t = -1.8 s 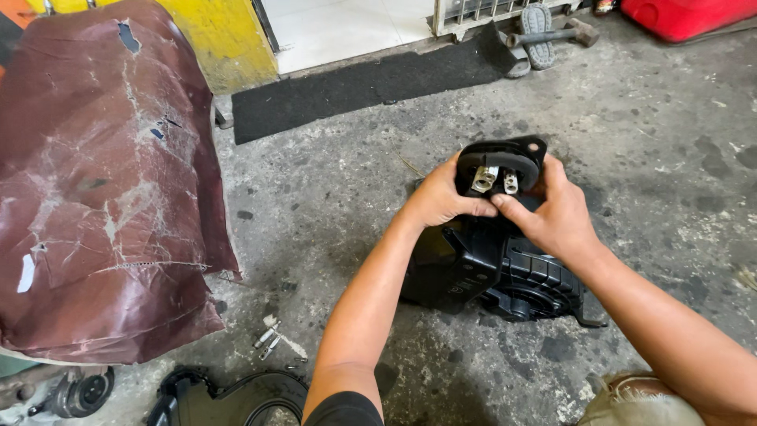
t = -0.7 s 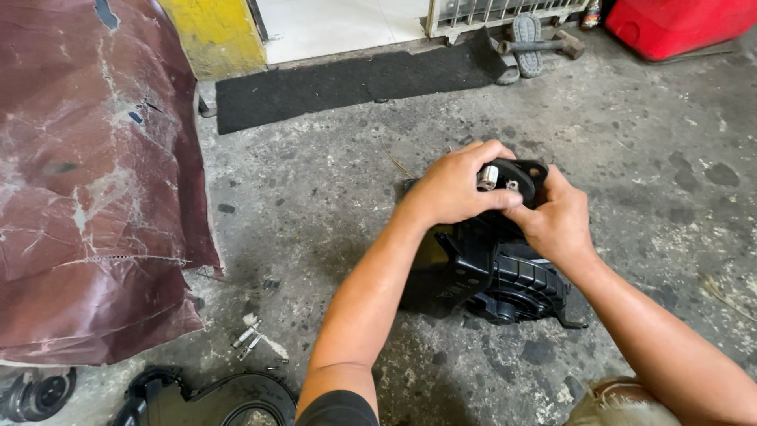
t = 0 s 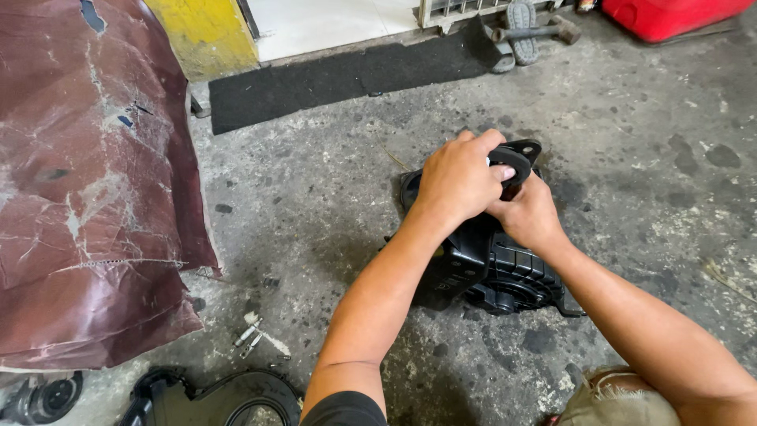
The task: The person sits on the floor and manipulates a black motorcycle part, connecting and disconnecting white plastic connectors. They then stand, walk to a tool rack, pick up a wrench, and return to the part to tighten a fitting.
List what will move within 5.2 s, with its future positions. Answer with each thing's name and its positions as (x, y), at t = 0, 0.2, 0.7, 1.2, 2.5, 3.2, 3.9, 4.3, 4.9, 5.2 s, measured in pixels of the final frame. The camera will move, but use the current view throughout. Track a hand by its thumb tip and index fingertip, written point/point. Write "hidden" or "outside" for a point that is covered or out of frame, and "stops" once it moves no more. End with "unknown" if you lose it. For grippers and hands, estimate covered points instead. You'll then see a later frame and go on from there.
black mounting plate with rubber seal: (510, 163) (509, 165) (494, 167) (504, 157) (496, 169) (497, 169) (496, 165) (505, 161) stops
left hand: (509, 175)/(500, 149) (507, 173)/(496, 151) (463, 173)/(485, 153) (478, 135)/(494, 136) (462, 163)/(484, 154) (474, 162)/(490, 152) (475, 154)/(486, 146) (487, 148)/(498, 147) (481, 145)/(495, 146) (485, 150)/(497, 150)
right hand: (482, 200)/(491, 177) (479, 199)/(483, 178) (478, 207)/(488, 179) (482, 208)/(487, 185) (483, 207)/(483, 174) (485, 196)/(482, 185) (481, 197)/(478, 180) (483, 197)/(482, 177) (483, 184)/(483, 188) (486, 187)/(485, 194)

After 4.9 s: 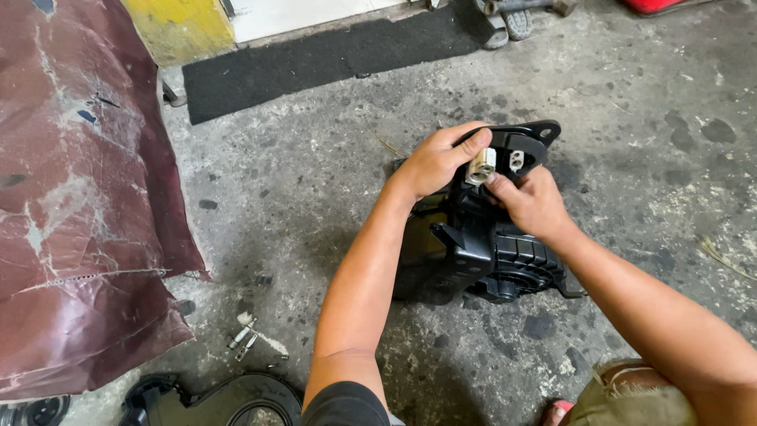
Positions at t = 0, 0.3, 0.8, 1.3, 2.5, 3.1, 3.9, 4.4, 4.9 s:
black plastic blower housing with pipe fittings: (475, 241) (477, 244) (478, 242) (477, 245) (485, 251) (486, 252) (481, 245) (490, 244) (494, 243)
black mounting plate with rubber seal: (511, 149) (512, 154) (513, 153) (515, 157) (526, 165) (522, 165) (519, 169) stops
left hand: (486, 136)/(499, 135) (492, 142)/(502, 140) (499, 141)/(499, 150) (503, 143)/(496, 156) (517, 150)/(518, 155) (515, 145)/(519, 160) (528, 157)/(498, 172) (543, 164)/(505, 170) (547, 162)/(509, 167)
right hand: (487, 177)/(486, 181) (490, 180)/(489, 187) (490, 185)/(488, 182) (489, 191)/(491, 193) (487, 192)/(491, 171) (489, 202)/(487, 180) (485, 195)/(492, 182) stops

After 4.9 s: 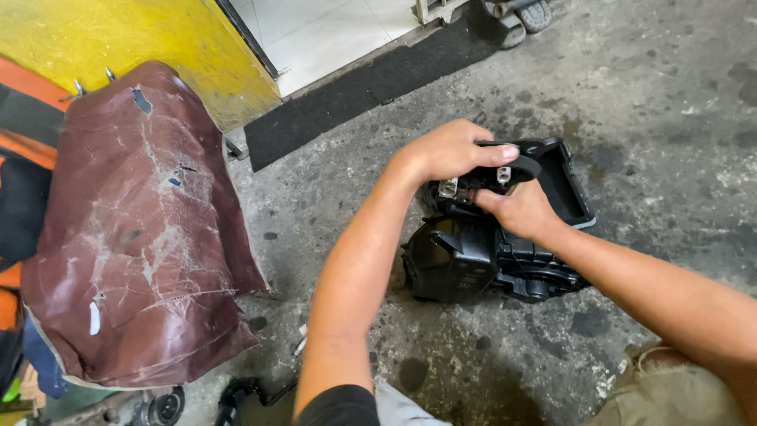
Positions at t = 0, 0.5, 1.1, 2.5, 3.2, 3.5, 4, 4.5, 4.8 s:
black plastic blower housing with pipe fittings: (487, 237) (486, 242) (457, 241) (458, 244) (456, 239) (453, 239) (452, 237) (443, 230) (440, 228)
black mounting plate with rubber seal: (499, 168) (492, 161) (488, 152) (493, 152) (503, 154) (497, 156) stops
left hand: (514, 156)/(493, 166) (450, 139)/(483, 138) (456, 218)/(462, 206) (492, 175)/(511, 168) (507, 169)/(528, 177) (506, 173)/(515, 175) (506, 177)/(526, 178) (503, 174)/(515, 182) (504, 173)/(514, 179)
right hand: (474, 195)/(482, 176) (478, 196)/(479, 159) (528, 142)/(499, 140) (477, 135)/(497, 132) (482, 135)/(508, 139) (475, 134)/(503, 137) (492, 136)/(516, 141) (492, 130)/(509, 133) (491, 128)/(509, 136)

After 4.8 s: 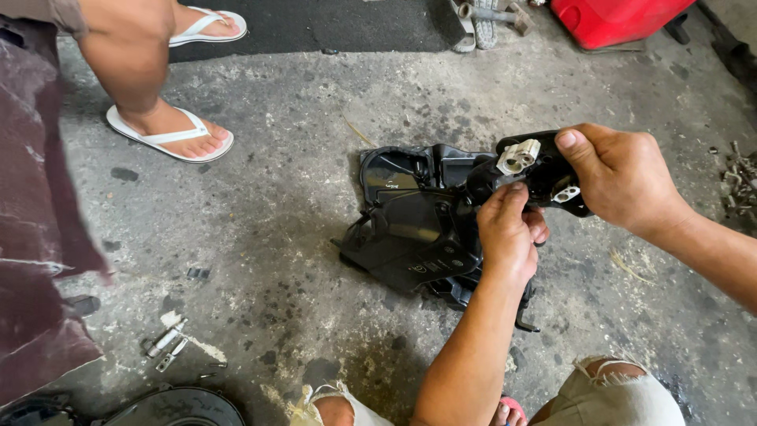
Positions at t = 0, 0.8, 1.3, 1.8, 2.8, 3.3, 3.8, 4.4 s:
black plastic blower housing with pipe fittings: (435, 227) (438, 227) (453, 229) (447, 229) (449, 228) (476, 237) (476, 241) (465, 238)
black mounting plate with rubber seal: (544, 169) (624, 175) (597, 224) (604, 229) (596, 211) (608, 192) (607, 140) (577, 144)
left hand: (521, 184)/(529, 194) (531, 219)/(535, 205) (525, 210)/(524, 196) (538, 213)/(540, 192) (535, 201)/(537, 189) (565, 214)/(559, 166) (564, 205)/(560, 165) (567, 200)/(549, 176)
right hand: (563, 135)/(560, 148) (658, 132)/(645, 150) (642, 191)/(609, 204) (645, 200)/(616, 212) (645, 187)/(616, 200) (660, 154)/(623, 178) (606, 84)/(614, 92) (549, 146)/(582, 101)

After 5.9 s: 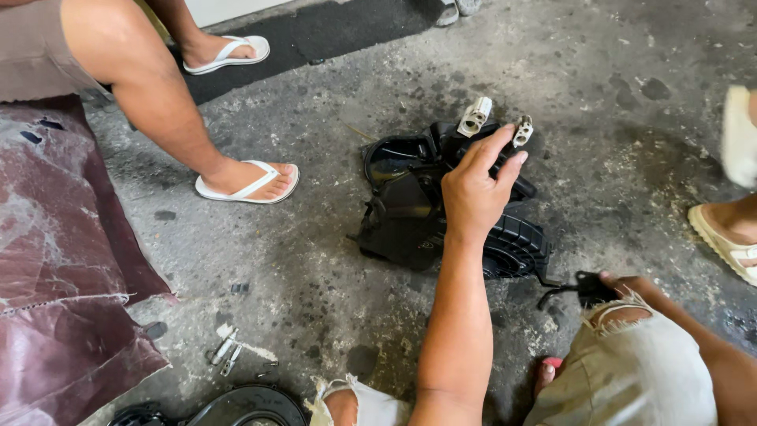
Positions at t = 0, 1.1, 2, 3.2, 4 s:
black plastic blower housing with pipe fittings: (450, 207) (446, 216) (437, 218) (432, 222) (440, 220)
black mounting plate with rubber seal: (595, 290) (592, 310) stops
left hand: (525, 153)/(509, 128) (504, 166)/(490, 150) (487, 179)/(489, 166) (498, 163)/(506, 158) (497, 169)/(507, 163)
right hand: (590, 272)/(605, 293) (515, 170)/(492, 137) (513, 200)/(478, 159) (503, 179)/(502, 157) (516, 187)/(525, 151)

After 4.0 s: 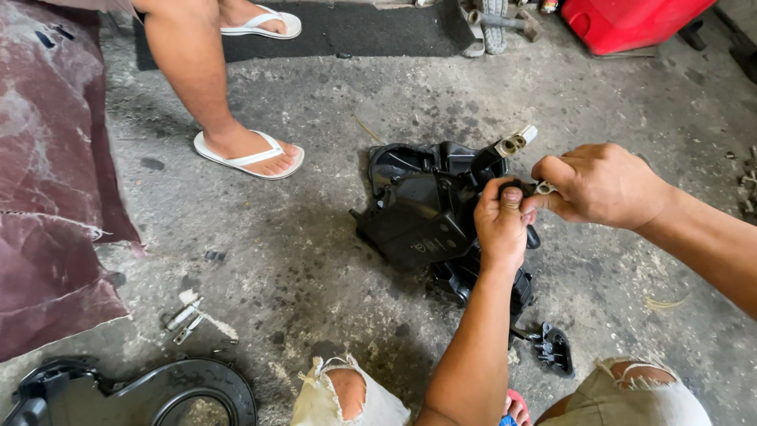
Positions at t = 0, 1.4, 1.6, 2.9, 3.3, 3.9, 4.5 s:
black plastic blower housing with pipe fittings: (447, 225) (460, 221) (470, 221) (474, 221) (479, 219) (515, 217) (528, 225)
left hand: (512, 188)/(520, 185) (517, 188)/(519, 178) (532, 180)/(526, 162) (504, 182)/(503, 173) (514, 183)/(512, 164) (527, 190)/(525, 162) (513, 185)/(512, 164)
right hand: (530, 207)/(546, 176) (541, 205)/(545, 171) (525, 222)/(525, 194) (524, 199)/(525, 183) (532, 187)/(536, 180) (536, 187)/(532, 177) (546, 198)/(563, 155)

